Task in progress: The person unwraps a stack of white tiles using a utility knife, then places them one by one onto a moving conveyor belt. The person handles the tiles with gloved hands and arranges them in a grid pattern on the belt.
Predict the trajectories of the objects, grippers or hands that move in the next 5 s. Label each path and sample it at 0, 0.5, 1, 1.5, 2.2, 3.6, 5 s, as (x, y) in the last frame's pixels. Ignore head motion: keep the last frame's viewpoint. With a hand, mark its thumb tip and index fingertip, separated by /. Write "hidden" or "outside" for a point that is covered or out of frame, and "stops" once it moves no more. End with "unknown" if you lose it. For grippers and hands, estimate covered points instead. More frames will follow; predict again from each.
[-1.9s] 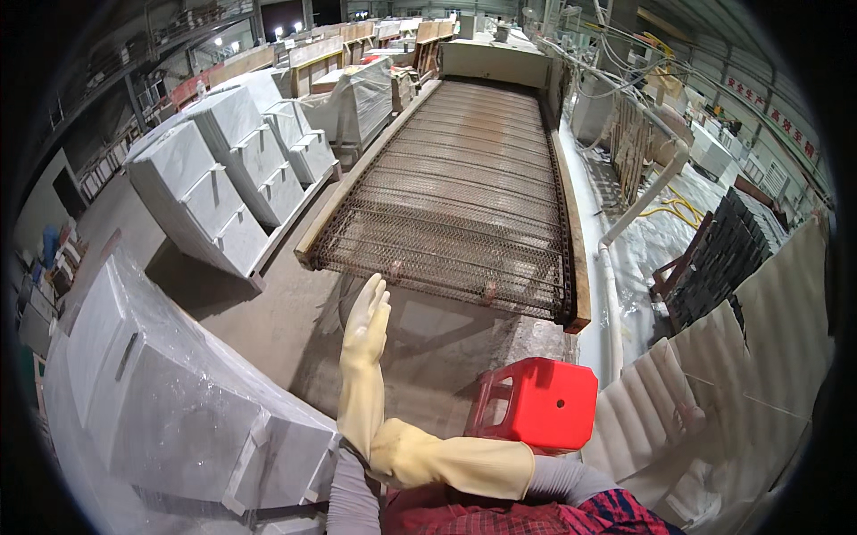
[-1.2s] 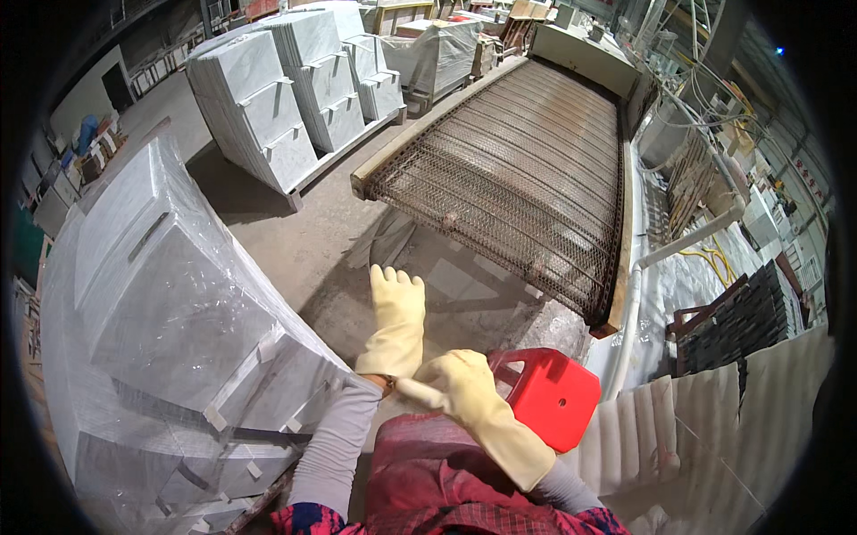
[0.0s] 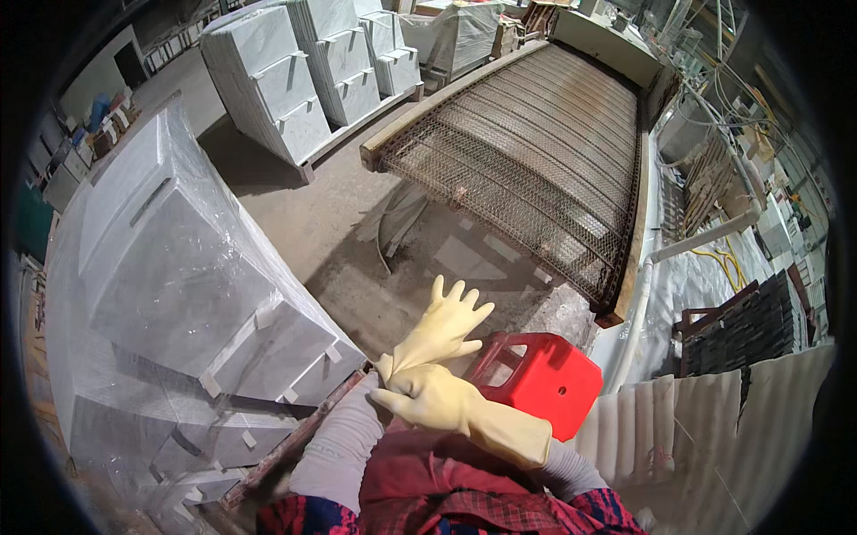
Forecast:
white square marble tile: (133, 163) (133, 163) (133, 163) (133, 163) (133, 163) (133, 163) (117, 175)
left hand: (479, 339)/(487, 307) (449, 367)/(455, 360) (448, 382)/(453, 363) (451, 387)/(452, 372) (437, 392)/(435, 391) (122, 213)/(109, 208) (71, 262)/(76, 283)
right hand: (377, 395)/(405, 412) (438, 346)/(449, 338) (426, 343)/(437, 351) (414, 359)/(426, 367) (441, 381)/(434, 391) (288, 275)/(284, 291) (165, 143)/(169, 162)

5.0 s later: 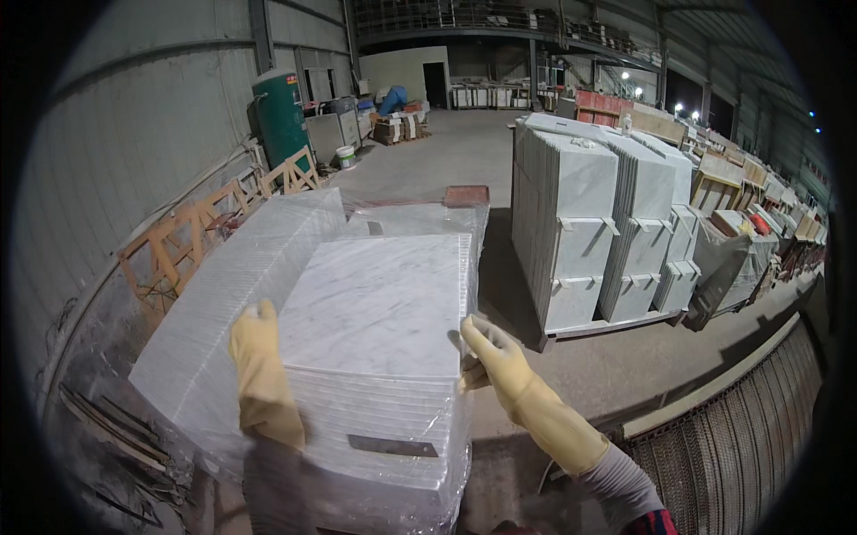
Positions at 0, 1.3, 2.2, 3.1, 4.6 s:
white square marble tile: (378, 302) (447, 328) (471, 310) (656, 500) outside
left hand: (264, 299)/(260, 313) (337, 307)/(342, 314) (351, 342)/(364, 317) (571, 503)/(559, 504) outside
right hand: (466, 325)/(454, 337) (529, 358)/(511, 355) (535, 406)/(523, 373) outside unknown

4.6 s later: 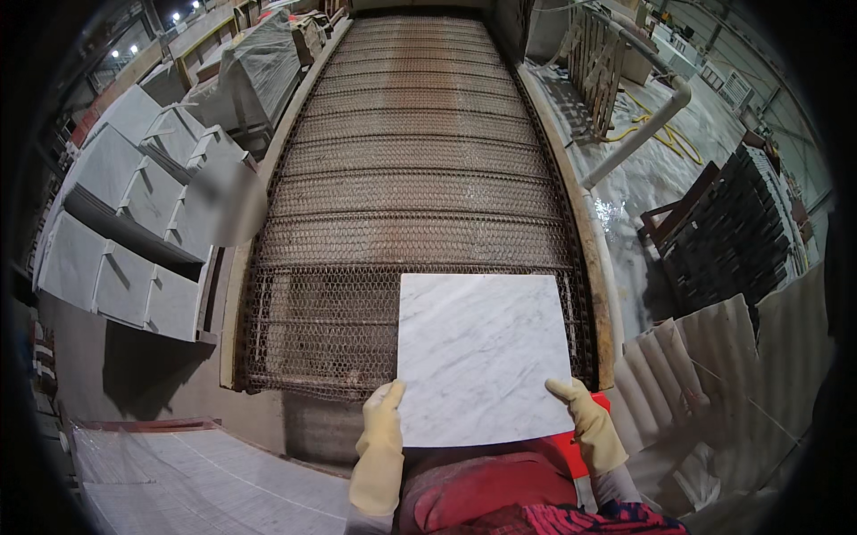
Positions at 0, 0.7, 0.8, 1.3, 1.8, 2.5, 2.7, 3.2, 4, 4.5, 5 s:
white square marble tile: (482, 358) (497, 343) (497, 343) (503, 334) (504, 319) (456, 344) (441, 368) (449, 404) (399, 462) stops
left hand: (402, 382)/(401, 382) (416, 410)/(426, 411) (418, 419)/(435, 425) (405, 416)/(418, 419) (403, 412)/(417, 417) (385, 449)/(400, 443) (378, 466)/(389, 455) (365, 479)/(375, 471) (351, 505)/(354, 496) outside outside
right hand: (549, 382)/(540, 380) (563, 367)/(559, 377) (562, 367)/(559, 379) (560, 380)/(567, 382) (560, 333)/(559, 315) (412, 304)/(409, 280) (409, 361)/(399, 336) (422, 411)/(404, 387) (436, 383)/(422, 368) outside unknown

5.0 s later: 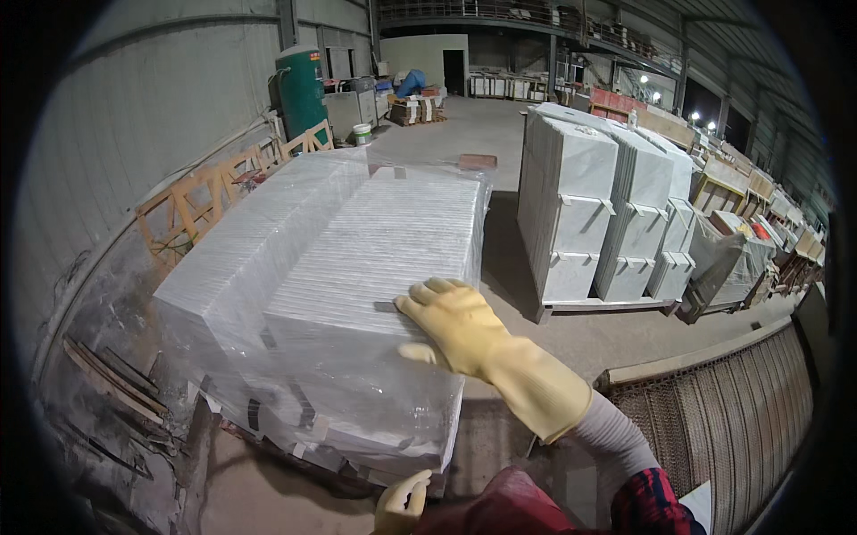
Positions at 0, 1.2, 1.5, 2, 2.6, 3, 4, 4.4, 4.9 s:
flat metal utility knife blade: (391, 308) (483, 274) (469, 305) (487, 210) (473, 226) (488, 238) (467, 307) (471, 334) (482, 340)
left hand: (418, 485)/(423, 476) (482, 240)/(484, 216) (474, 234)/(474, 211) (495, 242)/(487, 235) (494, 249)/(488, 237) (495, 244)/(491, 234) (492, 252)/(490, 236) stops
right hand: (407, 346)/(409, 300) (482, 280)/(471, 271) (478, 313)/(471, 309) (490, 218)/(489, 215) (485, 239)/(479, 231) (493, 249)/(485, 242) (476, 315)/(471, 313) (478, 343)/(473, 339) (483, 344)/(482, 346)

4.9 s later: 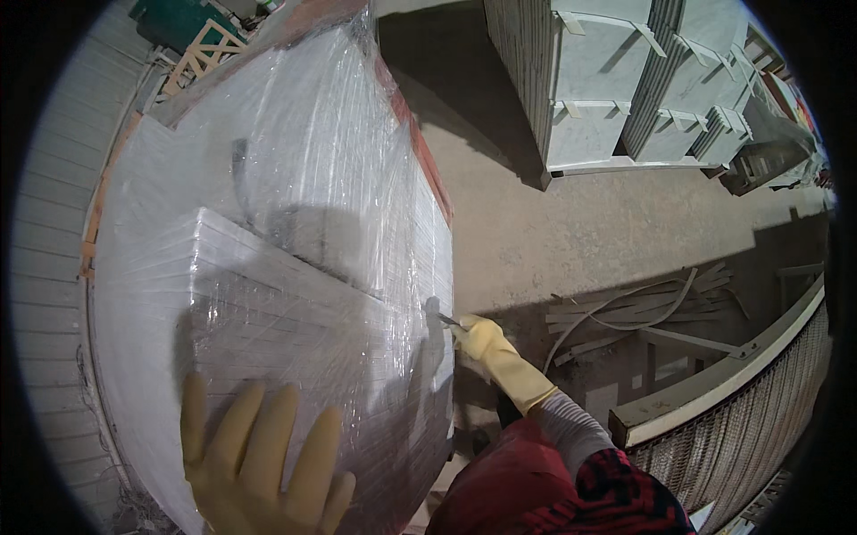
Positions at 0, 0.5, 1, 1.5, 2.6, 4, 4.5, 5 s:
flat metal utility knife blade: (450, 321) (346, 290) (283, 220) (294, 232) (457, 345) (401, 374) (506, 506) outside
clear plastic wrap: (281, 328) (281, 328) (281, 328) (281, 328) (281, 328) (358, 401) (384, 483) (329, 500)
left hand: (342, 473)/(325, 416) (353, 468)/(328, 412) (356, 456)/(335, 403) (360, 455)/(338, 400) (347, 466)/(334, 409) (335, 446)/(331, 406) (358, 464)/(408, 434) outside
right hand: (453, 325)/(453, 322) (369, 300)/(352, 278) (319, 240)/(291, 213) (338, 256)/(307, 224) (465, 349)/(463, 347) (400, 402)/(375, 388) (501, 525)/(492, 527) outside

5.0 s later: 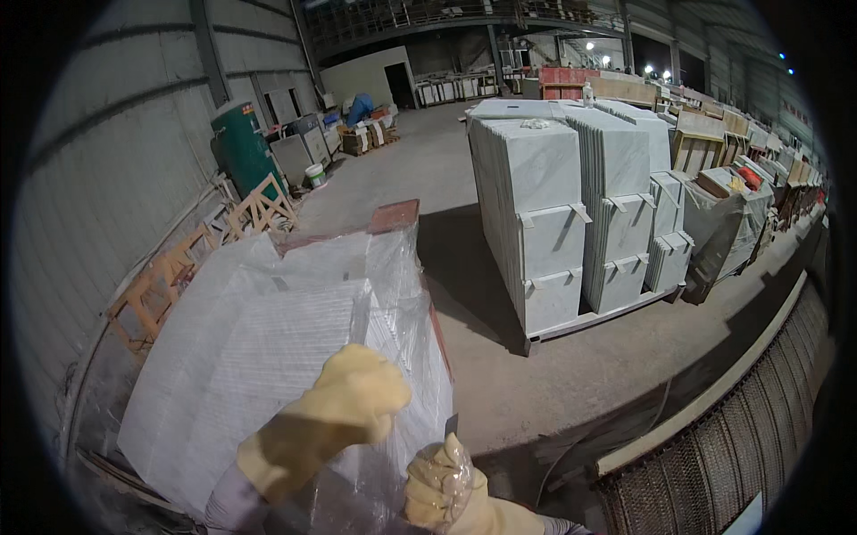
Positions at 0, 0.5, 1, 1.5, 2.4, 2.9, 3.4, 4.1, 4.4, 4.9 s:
flat metal utility knife blade: (451, 428) (415, 372) (397, 344) (409, 328) (369, 301) (411, 341) (394, 348) (446, 402) (460, 429) (462, 406)
clear plastic wrap: (375, 435) (345, 395) (325, 402) (357, 404) (357, 404) (357, 404) (357, 404) (357, 404) (339, 389) (316, 392)
left hand: (376, 400)/(384, 405) (289, 385)/(300, 389) (272, 381)/(291, 381) (353, 330)/(340, 302) (350, 338)/(351, 292) (349, 336)/(352, 293) (346, 334)/(354, 293) (342, 336)/(352, 308) (340, 319)/(347, 306) (320, 323)/(325, 305)
right hand: (446, 435)/(441, 457) (409, 383)/(387, 379) (399, 356)/(388, 345) (413, 340)/(406, 330) (385, 316)/(381, 317) (417, 344)/(421, 349) (414, 356)/(404, 354) (451, 405)/(451, 412) (463, 432)/(456, 441) (468, 413)/(455, 419)

